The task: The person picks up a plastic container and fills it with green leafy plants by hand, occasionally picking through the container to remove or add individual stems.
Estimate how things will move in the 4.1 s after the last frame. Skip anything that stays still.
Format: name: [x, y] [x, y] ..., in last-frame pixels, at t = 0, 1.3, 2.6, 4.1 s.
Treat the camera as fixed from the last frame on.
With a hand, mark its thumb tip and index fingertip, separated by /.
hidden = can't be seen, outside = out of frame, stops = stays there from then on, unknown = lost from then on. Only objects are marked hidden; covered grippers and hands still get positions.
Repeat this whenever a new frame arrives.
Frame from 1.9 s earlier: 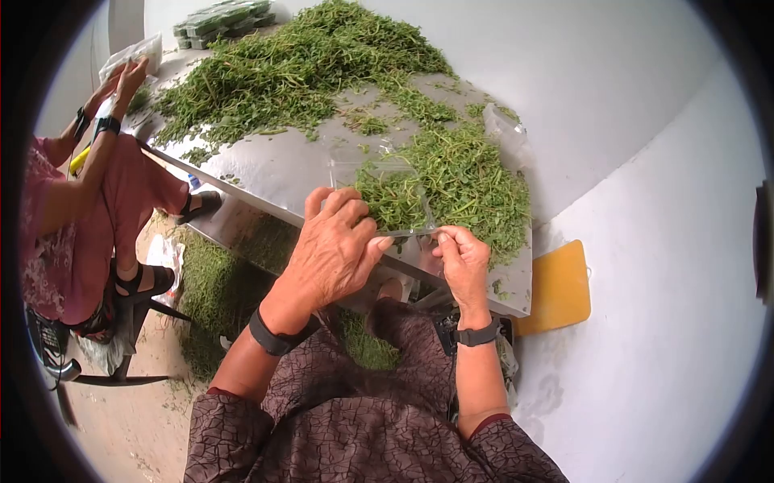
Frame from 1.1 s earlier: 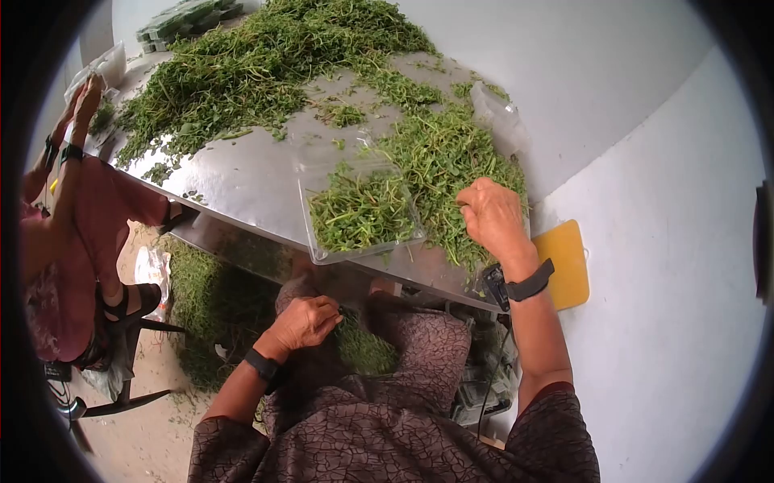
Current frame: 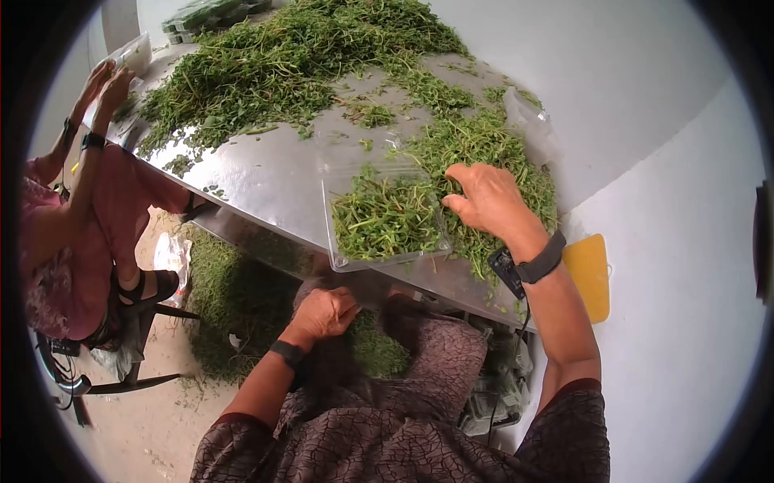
leafy green sprig: [443, 190] [369, 195] hidden hidden
right hand: [452, 200]/[457, 182] [417, 182]/[407, 158] [489, 264]/[501, 265] [509, 220]/[518, 225]

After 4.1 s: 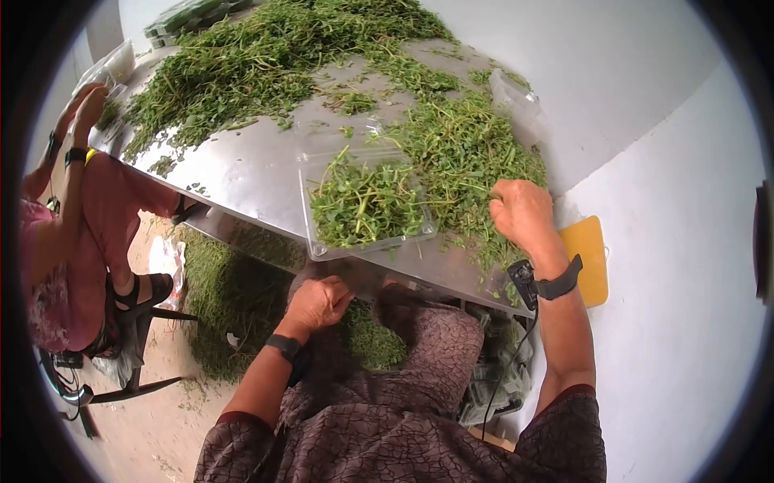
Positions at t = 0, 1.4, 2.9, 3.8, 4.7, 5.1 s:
left hand: [348, 297]/[340, 298] [350, 296]/[340, 299] [350, 295]/[341, 296] [349, 297]/[342, 295] [346, 295]/[339, 297] [296, 280]/[288, 253]
right hand: [499, 201]/[508, 206] [508, 175]/[510, 161] [489, 158]/[489, 151] [459, 231]/[458, 221] [420, 219]/[404, 238] [431, 220]/[417, 232]

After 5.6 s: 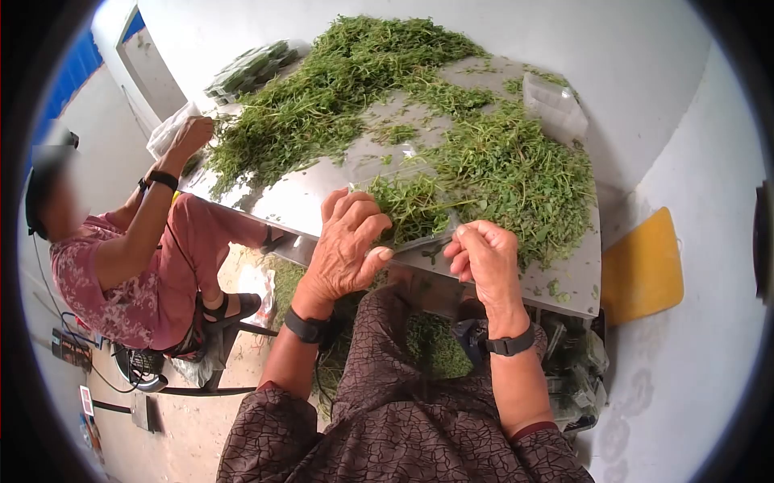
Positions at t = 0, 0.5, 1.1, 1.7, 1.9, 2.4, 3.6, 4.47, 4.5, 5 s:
clear plastic clamshell container: [404, 202] [402, 203] [408, 200] [398, 206] [394, 209] [396, 218] stops
long leafy green stem: hidden hidden hidden hidden hidden hidden hidden [437, 183] [438, 184] [423, 233]
left hand: [398, 253]/[386, 219] [325, 206]/[336, 194] [346, 203]/[358, 199] [343, 194]/[355, 189] [337, 202]/[344, 192] [347, 260]/[323, 225] [346, 306]/[347, 296] [385, 306]/[380, 308] stops
right hand: [461, 225]/[450, 239] [462, 226]/[450, 238] [472, 219]/[467, 214] [476, 222]/[474, 212] [475, 223]/[475, 211] [473, 228]/[472, 215] [476, 201]/[477, 169] [472, 187]/[479, 191] [473, 188]/[480, 192] [441, 217]/[449, 223]

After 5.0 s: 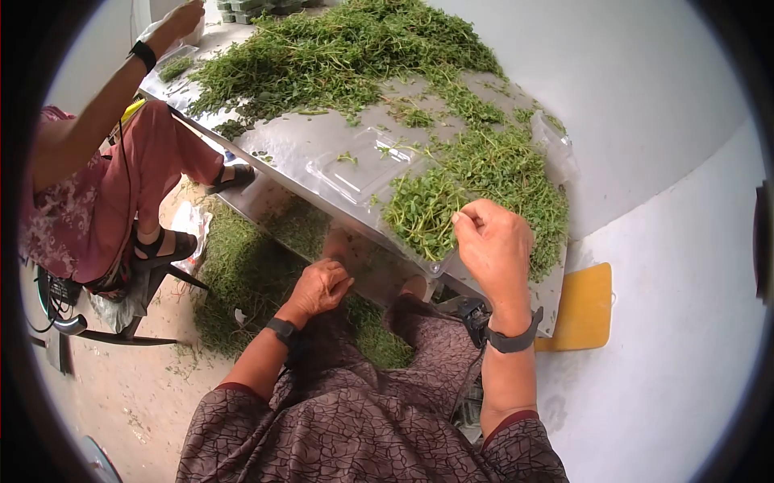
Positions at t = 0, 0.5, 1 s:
right hand: [464, 216]/[468, 223] [460, 244]/[459, 223] [457, 234]/[460, 210]

